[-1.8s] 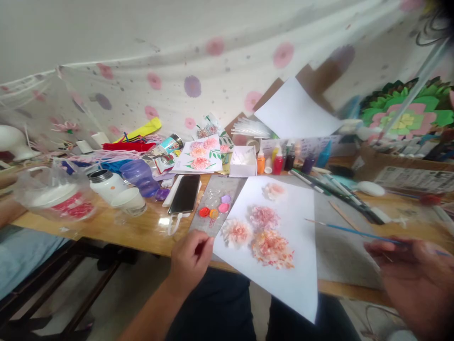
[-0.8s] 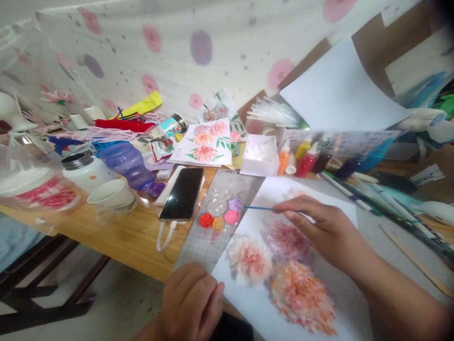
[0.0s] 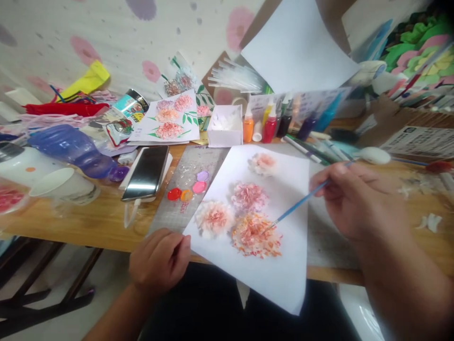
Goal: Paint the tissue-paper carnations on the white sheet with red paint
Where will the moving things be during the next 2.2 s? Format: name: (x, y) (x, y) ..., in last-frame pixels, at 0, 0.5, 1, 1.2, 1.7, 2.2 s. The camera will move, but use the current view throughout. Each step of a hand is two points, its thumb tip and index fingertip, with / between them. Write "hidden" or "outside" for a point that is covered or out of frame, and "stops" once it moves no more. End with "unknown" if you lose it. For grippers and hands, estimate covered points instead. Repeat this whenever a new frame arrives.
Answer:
thin blue paintbrush: (309, 197) (296, 202) (295, 198) (294, 198) (243, 153) (235, 156)
left hand: (184, 234)/(184, 244) (185, 235)/(185, 245) (185, 236)/(185, 245) (185, 235)/(184, 245) (182, 240)/(184, 249) (180, 243)/(185, 251)
right hand: (326, 167)/(319, 180) (314, 171)/(308, 184) (309, 171)/(304, 183) (307, 172)/(302, 184) (256, 142)/(254, 147) (247, 148)/(245, 152)

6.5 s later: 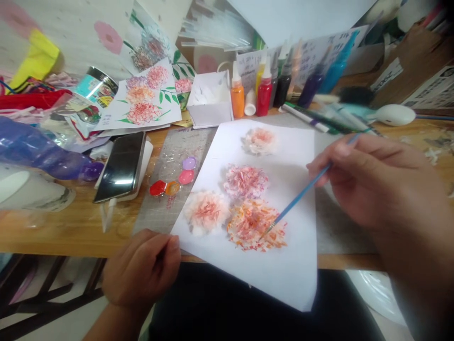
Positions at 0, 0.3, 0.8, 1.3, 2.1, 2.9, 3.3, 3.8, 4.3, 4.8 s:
thin blue paintbrush: (308, 189) (295, 156) (210, 140) (310, 177) (304, 187) (293, 187) (313, 186) (319, 182) (322, 176) (316, 170)
right hand: (323, 148)/(320, 165) (311, 123)/(307, 139) (216, 133)/(217, 132) (327, 135)/(326, 145) (322, 154)/(319, 157) (314, 163)/(308, 165) (331, 154)/(329, 158) (342, 144)/(341, 149) (345, 139)/(345, 146) (344, 132)/(344, 141)

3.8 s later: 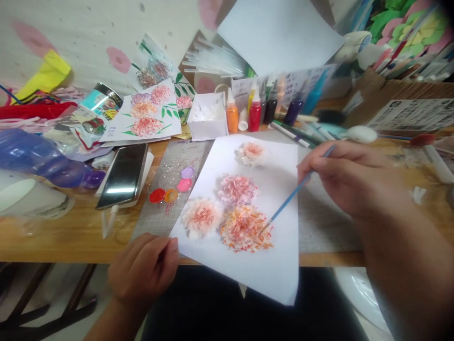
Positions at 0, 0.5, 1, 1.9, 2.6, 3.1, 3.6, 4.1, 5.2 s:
thin blue paintbrush: (297, 190) (299, 186) (295, 181) (203, 151) (302, 184) (292, 179) (288, 179) (283, 178) (276, 187)
right hand: (312, 161)/(311, 165) (314, 157)/(314, 162) (314, 151)/(314, 158) (204, 142)/(211, 145) (320, 151)/(318, 158) (312, 153)/(313, 161) (309, 151)/(309, 159) (298, 159)/(294, 163) (293, 166)/(288, 170)

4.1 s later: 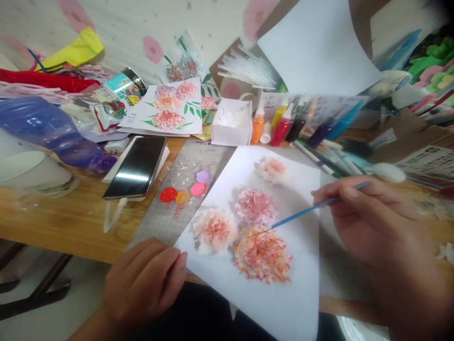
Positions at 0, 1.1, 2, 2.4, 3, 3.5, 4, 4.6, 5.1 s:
thin blue paintbrush: (316, 207) (311, 216) (367, 257) (374, 278) (377, 271) (259, 175) (288, 161) (382, 274) (381, 283)
left hand: (180, 250)/(179, 260) (181, 249)/(180, 261) (181, 244)/(180, 260) (181, 243)/(178, 260) (181, 240)/(179, 257) (180, 249)/(180, 263) (179, 254)/(179, 264) (179, 241)/(178, 254) (179, 240)/(178, 250)
right hand: (340, 190)/(334, 194) (335, 198)/(331, 201) (401, 249)/(393, 248) (423, 282)/(403, 273) (431, 279)/(415, 274) (269, 177)/(265, 174) (308, 160)/(306, 155) (441, 283)/(429, 277) (430, 283)/(420, 280)

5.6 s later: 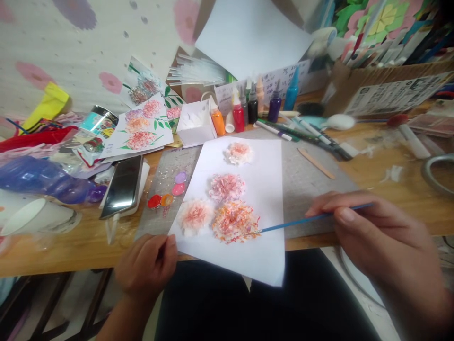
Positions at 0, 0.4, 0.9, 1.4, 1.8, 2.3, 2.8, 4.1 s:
thin blue paintbrush: (311, 219) (299, 229) (329, 208) (327, 203) (216, 158) (197, 152) (321, 203) (315, 201)
right hand: (333, 210)/(329, 210) (322, 224)/(317, 226) (355, 205)/(351, 202) (357, 188)/(355, 186) (225, 155)/(222, 154) (203, 150)/(202, 148) (350, 192)/(347, 193) (338, 193)/(335, 194)

